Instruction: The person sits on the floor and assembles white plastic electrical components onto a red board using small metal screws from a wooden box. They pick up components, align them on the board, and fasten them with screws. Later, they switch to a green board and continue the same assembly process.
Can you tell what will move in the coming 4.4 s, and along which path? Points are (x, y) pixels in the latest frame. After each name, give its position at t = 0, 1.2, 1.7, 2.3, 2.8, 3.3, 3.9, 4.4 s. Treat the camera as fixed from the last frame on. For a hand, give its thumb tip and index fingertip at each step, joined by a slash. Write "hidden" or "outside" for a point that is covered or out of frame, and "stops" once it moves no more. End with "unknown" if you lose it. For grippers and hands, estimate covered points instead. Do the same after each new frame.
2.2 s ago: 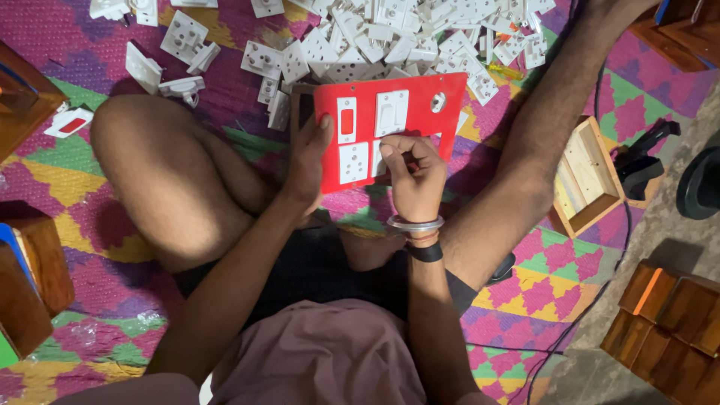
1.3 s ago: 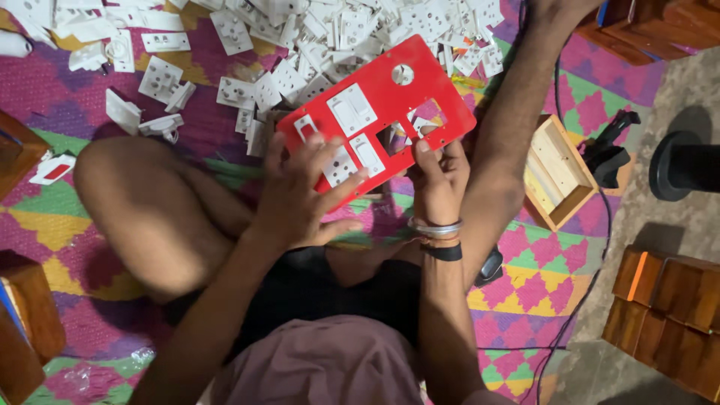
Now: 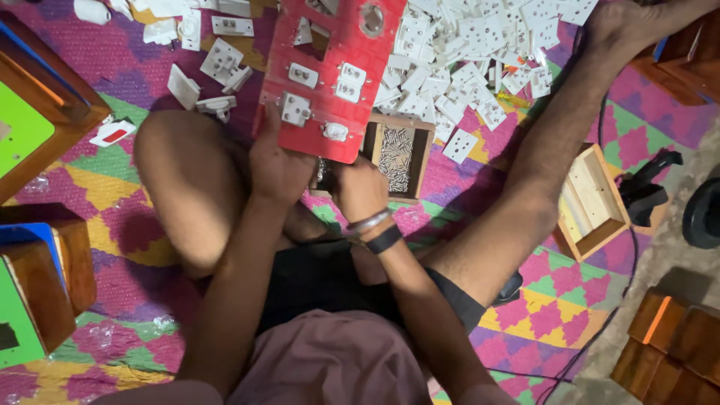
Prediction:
red switch board: (332, 68) (384, 103) (388, 103) (387, 103) (329, 66) (322, 66) (405, 141) (405, 140)
left hand: (266, 107)/(288, 90) (339, 138)/(366, 123) (339, 137)/(367, 125) (334, 140)/(361, 128) (269, 103)/(289, 81) (265, 108)/(286, 90) (363, 158)/(385, 141) (367, 163)/(386, 145)
right hand: (336, 181)/(336, 175) (387, 134)/(390, 130) (387, 138)/(389, 135) (372, 151)/(392, 129) (379, 151)/(380, 144) (343, 179)/(347, 177) (400, 138)/(396, 138) (401, 147)/(400, 145)

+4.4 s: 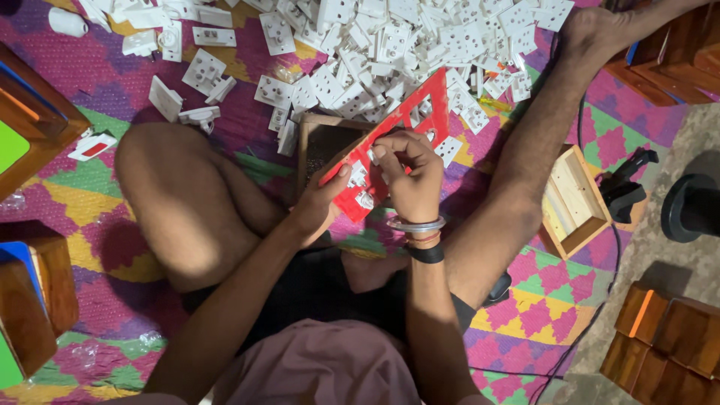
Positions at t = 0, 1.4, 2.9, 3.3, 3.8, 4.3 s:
red switch board: (385, 144) (399, 157) (337, 110) (343, 120) (354, 136) (344, 114)
white five-pin socket: (448, 150) hidden (451, 111) (466, 133) (385, 156) (368, 137)
left hand: (348, 168)/(366, 150) (367, 182)/(386, 157) (259, 117)/(289, 95) (266, 123)/(297, 110) (275, 131)/(311, 119) (256, 118)/(295, 102)
right hand: (380, 151)/(380, 150) (408, 150)/(423, 152) (435, 106)/(459, 103) (446, 143)/(470, 124) (396, 189)/(389, 170) (368, 181)/(369, 171)

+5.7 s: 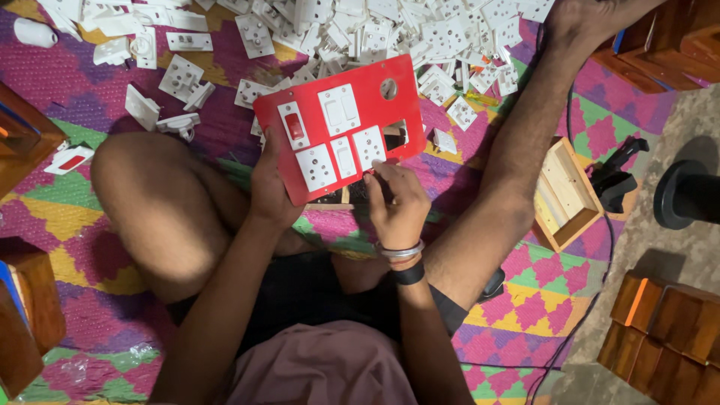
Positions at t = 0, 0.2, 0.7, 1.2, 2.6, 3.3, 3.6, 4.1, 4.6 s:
red switch board: (340, 128) (340, 130) (329, 118) (322, 116) (344, 126) (317, 112) (329, 125) (363, 147) (364, 152)
white five-pin socket: (369, 147) (369, 149) (361, 137) (356, 134) (373, 149) (351, 128) (361, 142) (386, 169) (385, 173)
left hand: (267, 131)/(302, 114) (268, 133)/(303, 115) (249, 131)/(280, 112) (247, 132)/(281, 111) (262, 141)/(303, 122) (241, 131)/(275, 107) (255, 136)/(288, 117) (287, 146)/(325, 133) (292, 150)/(328, 138)
right hand: (371, 177)/(379, 166) (373, 174)/(376, 165) (383, 179)/(387, 171) (370, 186)/(369, 176) (382, 171)/(394, 166) (370, 185)/(365, 177) (388, 183)/(388, 169) (395, 163)/(394, 156) (386, 162)/(396, 160)

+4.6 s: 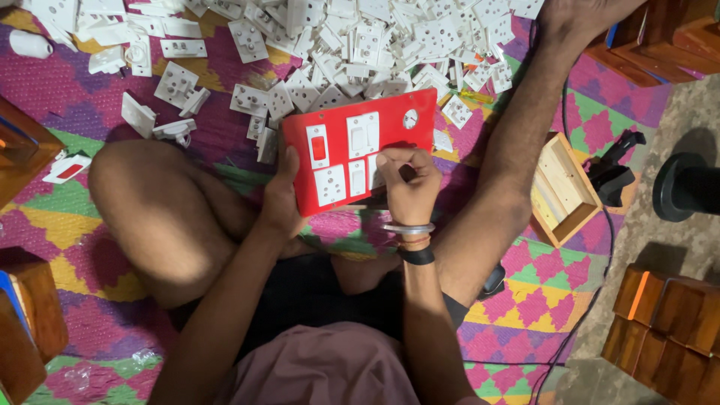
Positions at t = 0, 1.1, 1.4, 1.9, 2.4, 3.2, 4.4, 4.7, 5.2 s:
red switch board: (358, 150) (396, 176) (359, 195) (192, 107) (259, 111) (324, 141) stops
white five-pin socket: (379, 170) (387, 187) (358, 179) (157, 85) (236, 100) (317, 129) stops
left hand: (286, 149)/(322, 136) (350, 251)/(381, 204) (311, 224)/(329, 175) (139, 165)/(158, 120) (188, 164)/(224, 124) (268, 180)/(293, 161) stops
right hand: (380, 158)/(390, 157) (448, 142)/(444, 116) (364, 95)/(368, 91) (336, 180)/(331, 170) (293, 207)/(301, 201) (348, 137)/(344, 139) (328, 148)/(338, 144) (321, 160)/(341, 140) (319, 160)/(337, 145)

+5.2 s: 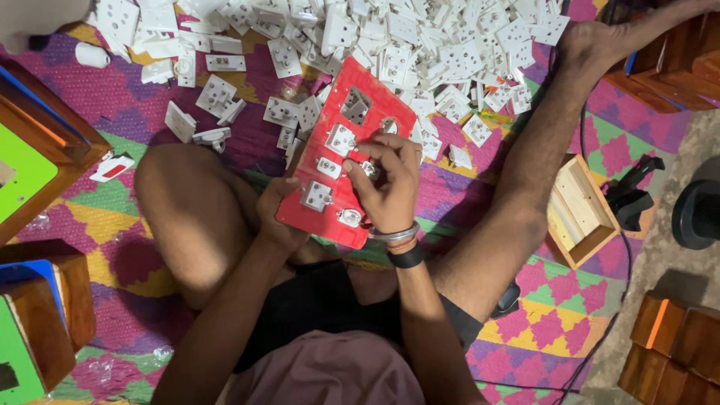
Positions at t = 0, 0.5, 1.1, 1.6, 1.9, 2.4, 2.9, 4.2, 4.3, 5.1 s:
red switch board: (347, 152) (346, 151) (273, 107) (312, 119) (353, 156) (366, 172) (364, 174) (369, 183) (371, 183) (377, 186)
white five-pin socket: (341, 139) (339, 139) (250, 92) (302, 110) (351, 143) (369, 163) (366, 166) (376, 177) (377, 175) (388, 177)
left hand: (292, 180)/(323, 168) (292, 182)/(320, 162) (212, 154)/(240, 121) (255, 163)/(281, 146) (302, 181)/(330, 159) (325, 196)/(357, 151) (327, 198)/(358, 154) (338, 210)/(368, 162) (339, 209)/(367, 162) (354, 225)/(378, 168)
right hand: (346, 165)/(363, 153) (344, 164)/(363, 151) (334, 196)/(338, 203) (362, 203)/(353, 190) (389, 164)/(391, 152) (376, 155)/(375, 154) (371, 155)/(375, 152) (384, 156)/(398, 161) (385, 157)/(396, 161) (420, 135)/(409, 150)

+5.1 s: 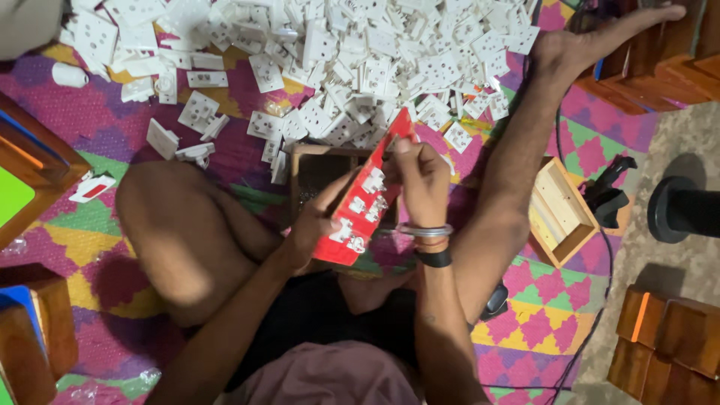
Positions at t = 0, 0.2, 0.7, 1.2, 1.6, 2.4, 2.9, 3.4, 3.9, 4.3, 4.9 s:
red switch board: (363, 189) (396, 190) (341, 148) (340, 150) (343, 152) (289, 100) (306, 111) (331, 136) (352, 156) (343, 153) (292, 109)
white five-pin socket: (374, 180) (393, 187) (358, 178) (361, 173) (365, 174) (314, 120) (333, 127) (360, 158) (376, 180) (368, 175) (316, 128)
narrow white switch: hidden hidden hidden hidden hidden hidden (447, 103) (447, 148) (413, 174) (402, 164) (342, 111)
left hand: (343, 229)/(364, 172) (363, 257)/(381, 201) (255, 146)/(285, 126) (263, 143)/(295, 132) (274, 143)/(305, 133) (205, 135)/(242, 100) (225, 132)/(254, 105) (252, 144)/(281, 127) (274, 149)/(307, 140) (262, 147)/(293, 135) (205, 130)/(241, 98)
right hand: (402, 137)/(393, 153) (416, 162)/(415, 177) (429, 184)/(407, 193) (454, 109)/(459, 108) (461, 121)/(474, 110) (442, 125)/(439, 119) (447, 96)/(454, 96) (445, 164)/(447, 149) (413, 160)/(403, 146) (407, 173)/(413, 163) (438, 110)/(442, 100)

